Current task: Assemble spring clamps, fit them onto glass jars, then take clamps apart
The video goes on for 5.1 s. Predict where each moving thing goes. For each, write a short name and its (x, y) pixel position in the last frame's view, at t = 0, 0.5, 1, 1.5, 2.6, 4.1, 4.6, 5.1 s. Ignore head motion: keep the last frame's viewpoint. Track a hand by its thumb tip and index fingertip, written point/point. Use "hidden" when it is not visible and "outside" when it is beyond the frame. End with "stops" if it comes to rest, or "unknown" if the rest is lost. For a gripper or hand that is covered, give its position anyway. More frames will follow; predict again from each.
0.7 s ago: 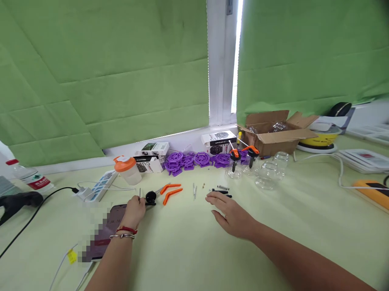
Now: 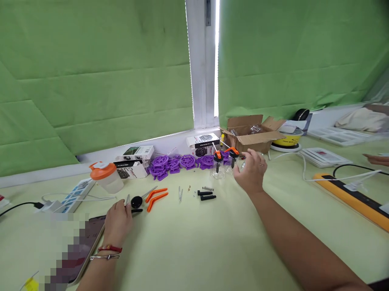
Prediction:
black pump head with metal spout: (218, 158) (218, 157) (196, 171) (176, 216) (174, 213) (166, 208) (177, 214) (177, 198)
clear jar: (218, 173) (217, 171) (213, 173) (199, 202) (197, 212) (235, 180) (231, 178) (231, 178)
black plastic pump tube: hidden hidden hidden (195, 206) (196, 207) (186, 196) (200, 214) (192, 221)
orange plastic lever: (218, 154) (218, 153) (190, 166) (174, 201) (175, 194) (164, 194) (181, 195) (176, 191)
left hand: (129, 203)/(126, 201) (136, 202)/(134, 197) (169, 201)/(166, 190) (179, 207)/(176, 213) (175, 200)/(176, 210) (164, 196)/(168, 205) (174, 200)/(177, 204) (200, 241)/(170, 189)
right hand: (241, 166)/(244, 154) (221, 163)/(225, 150) (205, 179)/(202, 168) (204, 198)/(202, 210) (209, 215)/(203, 195) (233, 186)/(243, 177) (200, 214)/(200, 216) (190, 211)/(189, 228)

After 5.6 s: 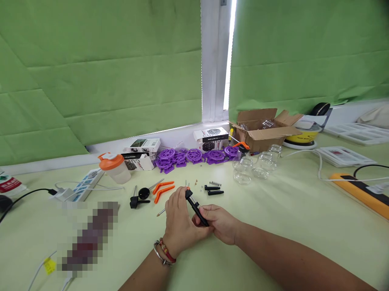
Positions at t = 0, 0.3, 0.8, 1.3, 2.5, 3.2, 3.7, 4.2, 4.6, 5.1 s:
black pump head with metal spout: (188, 195) (189, 195) (190, 196) (186, 196) (185, 198) (174, 194) (173, 192) (173, 192) (173, 197) (171, 198)
black plastic pump tube: (202, 217) (203, 218) (203, 217) (197, 211) (196, 211) (186, 207) (186, 208) (188, 205) (206, 202) (209, 205)
left hand: (206, 222)/(189, 188) (212, 229)/(190, 188) (212, 227)/(190, 188) (203, 213)/(184, 188) (204, 214)/(185, 193) (194, 213)/(175, 185) (195, 214)/(175, 184) (193, 212)/(181, 187) (180, 205)/(180, 194) (198, 213)/(200, 200)
right hand: (199, 206)/(198, 222) (199, 205)/(201, 222) (199, 206)/(201, 220) (200, 205)/(194, 206) (211, 214)/(201, 208) (203, 219)/(196, 210) (199, 205)/(198, 194) (193, 207)/(195, 219) (209, 206)/(210, 214) (210, 202)/(211, 207)

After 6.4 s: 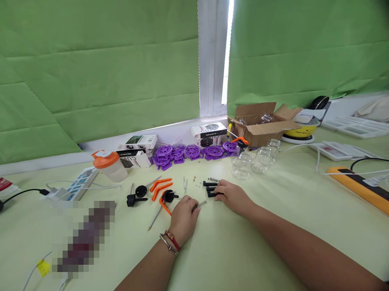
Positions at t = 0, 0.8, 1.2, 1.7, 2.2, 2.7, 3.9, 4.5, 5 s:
black pump head with metal spout: (169, 196) (169, 196) (169, 196) (169, 196) (169, 196) (169, 196) (169, 196) (169, 196) (179, 201)
small metal spring: (202, 204) (203, 202) (200, 200) (198, 199) (199, 199) hidden hidden hidden (213, 180)
orange plastic lever: (164, 205) (164, 205) (164, 205) (164, 205) (164, 205) (164, 205) (164, 205) (170, 211) (181, 196)
left hand: (197, 208)/(200, 208) (200, 202)/(204, 201) (197, 200)/(197, 199) (195, 199)/(196, 201) (196, 200)/(197, 201) (198, 202)/(199, 202) (198, 203)/(199, 199) (171, 198)/(169, 194) (179, 205)/(179, 197)
right hand: (216, 195)/(214, 196) (201, 206)/(202, 208) (203, 203)/(203, 203) (214, 179)/(210, 180) (211, 184)/(206, 184) (213, 183)/(208, 183) (212, 178)/(202, 179) (203, 182)/(195, 182) (185, 204)/(188, 205)

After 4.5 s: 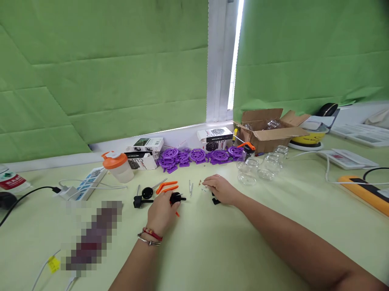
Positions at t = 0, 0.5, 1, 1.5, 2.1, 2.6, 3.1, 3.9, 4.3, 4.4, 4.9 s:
black pump head with metal spout: (175, 198) (185, 204) (190, 210) (187, 206) (185, 195) (205, 184) (207, 183) stops
orange plastic lever: (176, 213) (188, 199) (182, 209) (177, 216) (181, 214) (174, 191) stops
left hand: (177, 201)/(175, 196) (186, 208)/(186, 200) (189, 214)/(191, 200) (187, 210)/(189, 196) (187, 204)/(185, 191) (166, 199)/(170, 201) (170, 204)/(176, 208) (183, 199)/(184, 203) (184, 196)/(181, 199) stops
right hand: (209, 186)/(201, 186) (191, 208)/(195, 208) (193, 203)/(196, 207) (189, 187)/(188, 189) (189, 196)/(193, 201) (208, 187)/(211, 191) (211, 186)/(213, 192) stops

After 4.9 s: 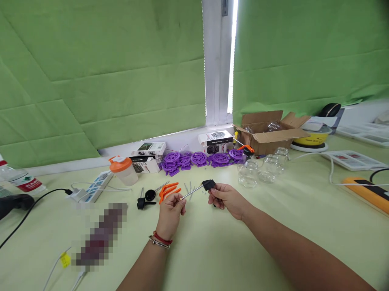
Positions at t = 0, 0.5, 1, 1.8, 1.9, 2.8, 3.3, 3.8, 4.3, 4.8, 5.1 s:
black pump head with metal spout: (208, 185) (208, 185) (210, 185) (218, 175) (223, 170) (213, 181) (130, 205) (139, 202) (141, 200) (142, 202) (138, 207)
black pump head with metal spout: (249, 151) (249, 151) (249, 151) (249, 151) (249, 151) (249, 151) (249, 151) (249, 151) (250, 149) (254, 139) (208, 182)
clear jar: hidden hidden hidden hidden hidden hidden hidden hidden (247, 162) (247, 154) (220, 170)
left hand: (185, 199)/(183, 201) (184, 197)/(183, 202) (185, 189)/(185, 203) (191, 179)/(192, 189) (198, 183)/(196, 190) (197, 180)/(200, 188) (140, 200)/(136, 208) (144, 198)/(139, 209) (144, 193)/(137, 195) (145, 192)/(139, 188) (187, 198)/(184, 185)
right hand: (211, 189)/(212, 194) (211, 189)/(212, 194) (212, 188)/(210, 189) (220, 177)/(217, 177) (223, 174)/(220, 175) (217, 185)/(213, 184) (215, 190)/(211, 189) (277, 163)/(285, 158) (243, 152)/(253, 153) (247, 141)/(252, 141) (208, 188)/(204, 176)

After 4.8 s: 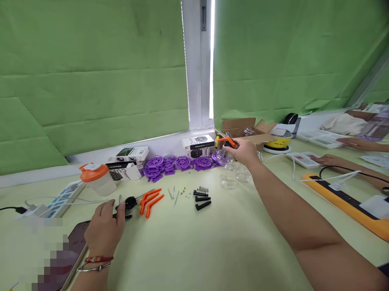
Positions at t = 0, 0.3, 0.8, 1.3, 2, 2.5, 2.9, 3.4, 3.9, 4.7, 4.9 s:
black pump head with metal spout: (118, 214) (112, 221) stops
black pump head with metal spout: (232, 144) (188, 187) (171, 218) (165, 219) (164, 218) (162, 219) (153, 214) (155, 214) (156, 214) (169, 200) (170, 202)
clear jar: (226, 158) (199, 175) (192, 199) (189, 216) (188, 213) (186, 212) (193, 202) (241, 191) (234, 180) (230, 180) (230, 180)
left hand: (122, 202)/(115, 199) (167, 205)/(165, 192) (174, 219)/(176, 202) (166, 202)/(169, 217) (164, 203)/(164, 214) (167, 204)/(168, 215) (153, 198)/(154, 213) (154, 199)/(158, 210) (155, 199)/(158, 211) (186, 218)/(166, 192) (192, 231)/(164, 193)
right hand: (226, 146)/(230, 145) (189, 193)/(185, 181) (198, 194)/(197, 186) (199, 234)/(194, 207) (201, 207)/(193, 198) (200, 215)/(194, 194) (211, 213)/(204, 210) (237, 198)/(246, 185) (231, 186)/(244, 174) (188, 205)/(188, 221) (188, 209)/(186, 230)

